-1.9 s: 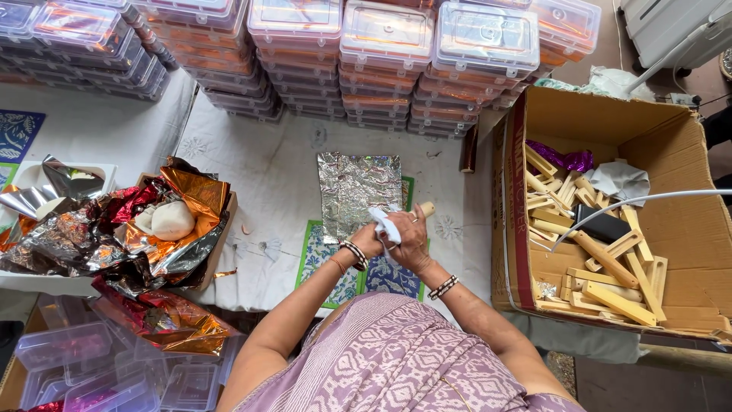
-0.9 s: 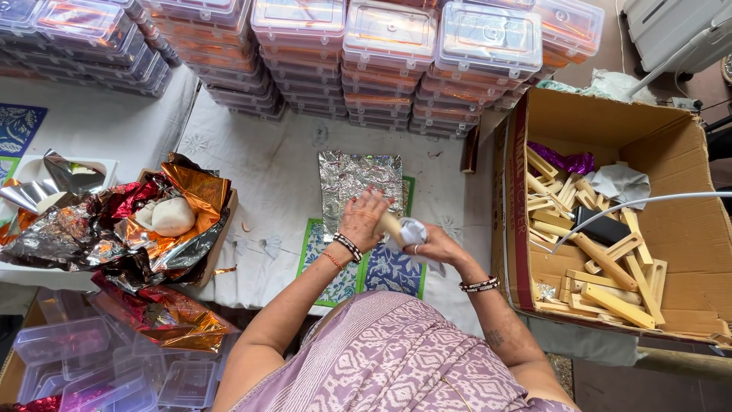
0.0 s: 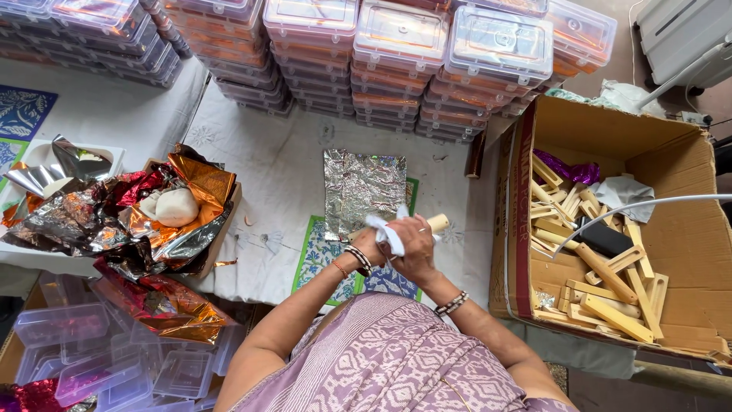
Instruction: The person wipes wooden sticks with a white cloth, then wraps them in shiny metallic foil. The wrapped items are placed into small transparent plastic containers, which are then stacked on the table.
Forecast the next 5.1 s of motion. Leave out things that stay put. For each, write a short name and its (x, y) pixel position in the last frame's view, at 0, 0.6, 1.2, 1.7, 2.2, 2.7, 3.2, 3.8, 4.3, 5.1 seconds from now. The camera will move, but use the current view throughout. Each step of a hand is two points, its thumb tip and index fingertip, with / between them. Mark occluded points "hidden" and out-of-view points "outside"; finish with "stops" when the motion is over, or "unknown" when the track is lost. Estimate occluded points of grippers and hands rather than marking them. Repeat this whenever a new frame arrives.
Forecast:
white cloth: (388, 233) (465, 225) (485, 240) (472, 254) stops
wooden stick: (421, 228) (392, 223) (377, 219) (380, 227) (384, 227) (424, 209) (412, 209) (396, 217) (388, 224) (386, 247)
wooden stick: hidden hidden (389, 227) (385, 234) (384, 237) (383, 229) (391, 209) (390, 218) (385, 227) (386, 249)
left hand: (391, 252)/(388, 239) (389, 244)/(381, 234) (370, 243)/(362, 224) (366, 243)/(368, 226) (365, 242)/(361, 209) (363, 235)/(360, 223) (380, 219)/(384, 213) (394, 235)/(396, 220) (392, 232)/(387, 221) (365, 237)/(363, 232)
right hand: (386, 235)/(394, 221) (461, 224)/(472, 223) (438, 245)/(461, 217) (399, 238)/(394, 213) (407, 232)/(406, 226) (437, 222)/(432, 219) (422, 223)/(413, 216) (407, 232)/(400, 225) (401, 244)/(401, 226) (408, 255)/(403, 238)

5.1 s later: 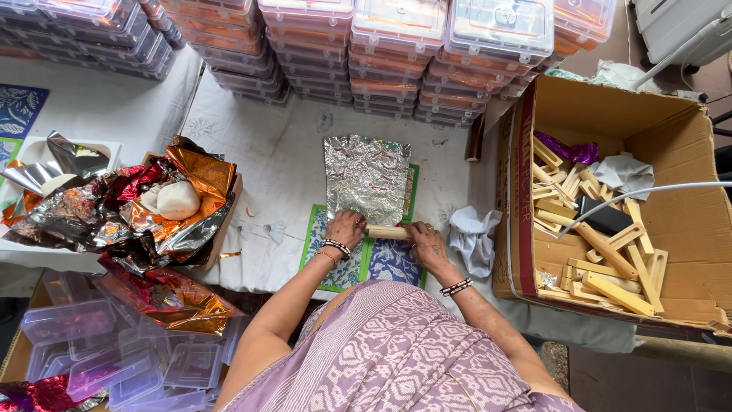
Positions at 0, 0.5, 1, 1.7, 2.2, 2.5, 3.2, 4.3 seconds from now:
wooden stick: (387, 232) (388, 193) (380, 212) (379, 185) (360, 202) (365, 193) (369, 190) (363, 204)
wooden stick: (387, 235) (384, 190) (378, 210) (377, 187) (358, 204) (362, 195) (367, 192) (362, 207)
left hand: (365, 224)/(363, 219) (381, 199)/(371, 178) (383, 221)/(385, 198) (338, 215)/(339, 201) (338, 212)/(328, 193) (340, 209)/(334, 194) (342, 204)/(344, 193) (340, 217)/(344, 204)
right hand: (409, 240)/(403, 223) (393, 208)/(394, 198) (384, 223)/(388, 207) (382, 200)/(387, 187) (373, 213)/(375, 200) (378, 208)/(379, 195) (382, 205)/(386, 194) (382, 213)/(378, 197)

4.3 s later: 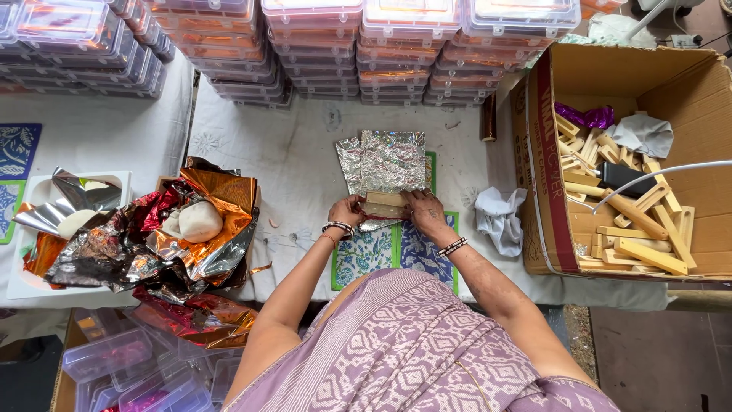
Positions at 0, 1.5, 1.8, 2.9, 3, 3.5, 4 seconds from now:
left hand: (363, 215)/(365, 201) (357, 193)/(363, 184) (374, 202)/(379, 196) (371, 192)/(375, 183) (370, 189)/(376, 179) (371, 188)/(377, 177) (374, 200)/(375, 183)
right hand: (407, 207)/(402, 191) (409, 204)/(397, 189) (410, 202)/(398, 186) (401, 196)/(398, 179) (402, 190)/(397, 175) (402, 184)/(398, 171) (398, 197)/(400, 182)

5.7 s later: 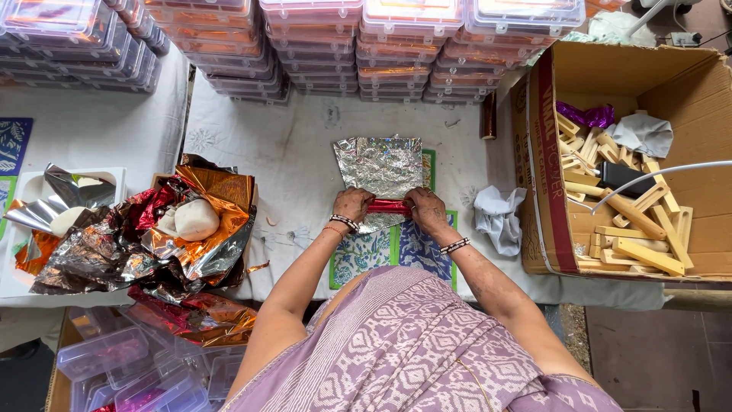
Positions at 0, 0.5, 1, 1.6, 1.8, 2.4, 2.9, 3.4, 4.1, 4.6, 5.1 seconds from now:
red and silver foil sheet: (388, 198) (391, 199) (394, 198) (390, 194) (390, 193) (390, 187) stops
left hand: (369, 199)/(373, 195) (377, 212)/(381, 203) (369, 207)/(382, 192) (372, 204)/(381, 187) (372, 199)/(381, 185) (370, 193)/(378, 181) (374, 192)/(379, 177) (372, 189)/(376, 176) (372, 187)/(376, 173) (373, 186)/(376, 171) (370, 191)/(377, 178)
right hand: (407, 202)/(407, 198) (409, 203)/(406, 197) (417, 195)/(417, 193) (404, 209)/(400, 192) (400, 208)/(399, 188) (404, 201)/(402, 181) (403, 195)/(405, 178) (406, 195)/(407, 179) (408, 191)/(405, 173) (409, 190)/(408, 175) (400, 196)/(405, 180)

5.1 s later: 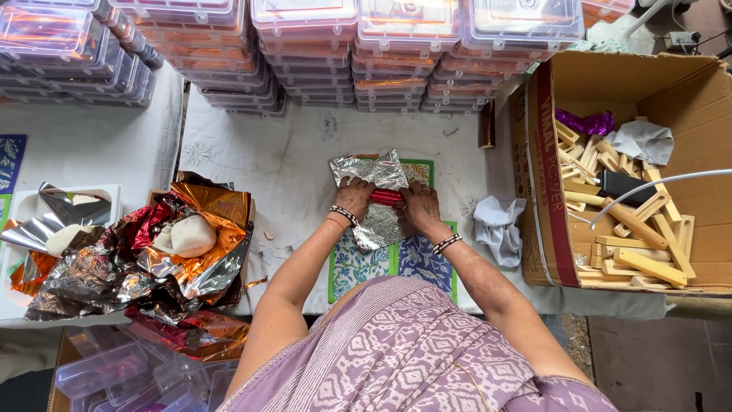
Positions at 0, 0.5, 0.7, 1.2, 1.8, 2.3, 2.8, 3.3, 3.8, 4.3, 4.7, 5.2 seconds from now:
red and silver foil sheet: (387, 197) (386, 196) (386, 200) (398, 187) (398, 180) (396, 170) (387, 186) (387, 190) (386, 188) (384, 196) (385, 202) (453, 184)
silver foil sheet: (376, 216) (376, 216) (376, 216) (376, 216) (376, 216) (376, 216) (376, 216) (376, 216) (376, 216) (376, 216) (376, 216) (391, 204)
left hand: (366, 203)/(373, 189) (367, 198)/(373, 183) (365, 196)/(371, 182) (376, 194)/(380, 162) (368, 176)/(368, 168) (363, 170)/(361, 148) (393, 176)/(393, 173) (353, 154)/(352, 148) (380, 171)/(379, 162) (381, 177)/(378, 175) (377, 175)/(373, 172) (353, 172)/(351, 170)
right hand: (396, 207)/(401, 191) (401, 207)/(402, 189) (405, 204)/(401, 188) (421, 188)/(415, 190) (438, 181)/(428, 163) (428, 189)/(424, 177) (419, 195)/(411, 187) (420, 199)/(412, 191) (417, 198)/(409, 191) (399, 216)/(395, 191) (397, 229)/(395, 208) (452, 212)/(452, 202)

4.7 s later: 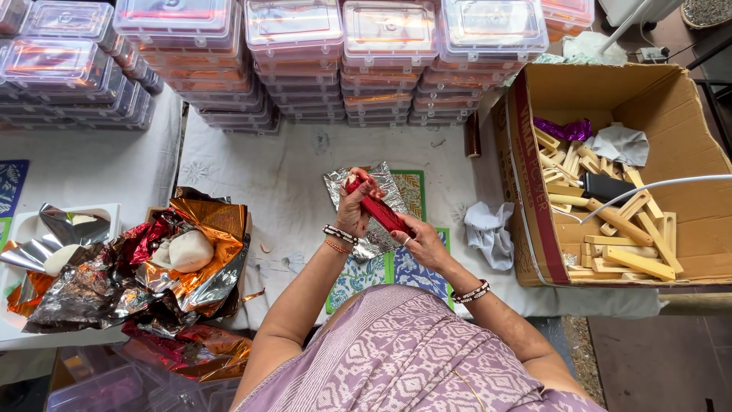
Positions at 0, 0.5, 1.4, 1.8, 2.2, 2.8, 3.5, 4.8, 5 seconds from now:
red and silver foil sheet: (379, 208) (444, 189) (495, 114) (492, 117) (487, 121) (480, 130) stops
silver foil sheet: (372, 224) (383, 208) (385, 202) (385, 202) (385, 202) (377, 210) (367, 207) stops
left hand: (370, 183)/(366, 180) (347, 182)/(345, 181) (354, 231)/(355, 232) (352, 231)/(352, 231) (349, 231)/(350, 230) (342, 234)/(343, 233) (328, 275)/(328, 270) outside outside
right hand: (392, 235)/(389, 214) (445, 217)/(445, 207) (485, 131)/(486, 138) (473, 131)/(478, 135) (477, 144)/(482, 148) (420, 222)/(417, 204) (412, 257)/(405, 236) (400, 254)/(393, 233) (399, 255)/(392, 234)

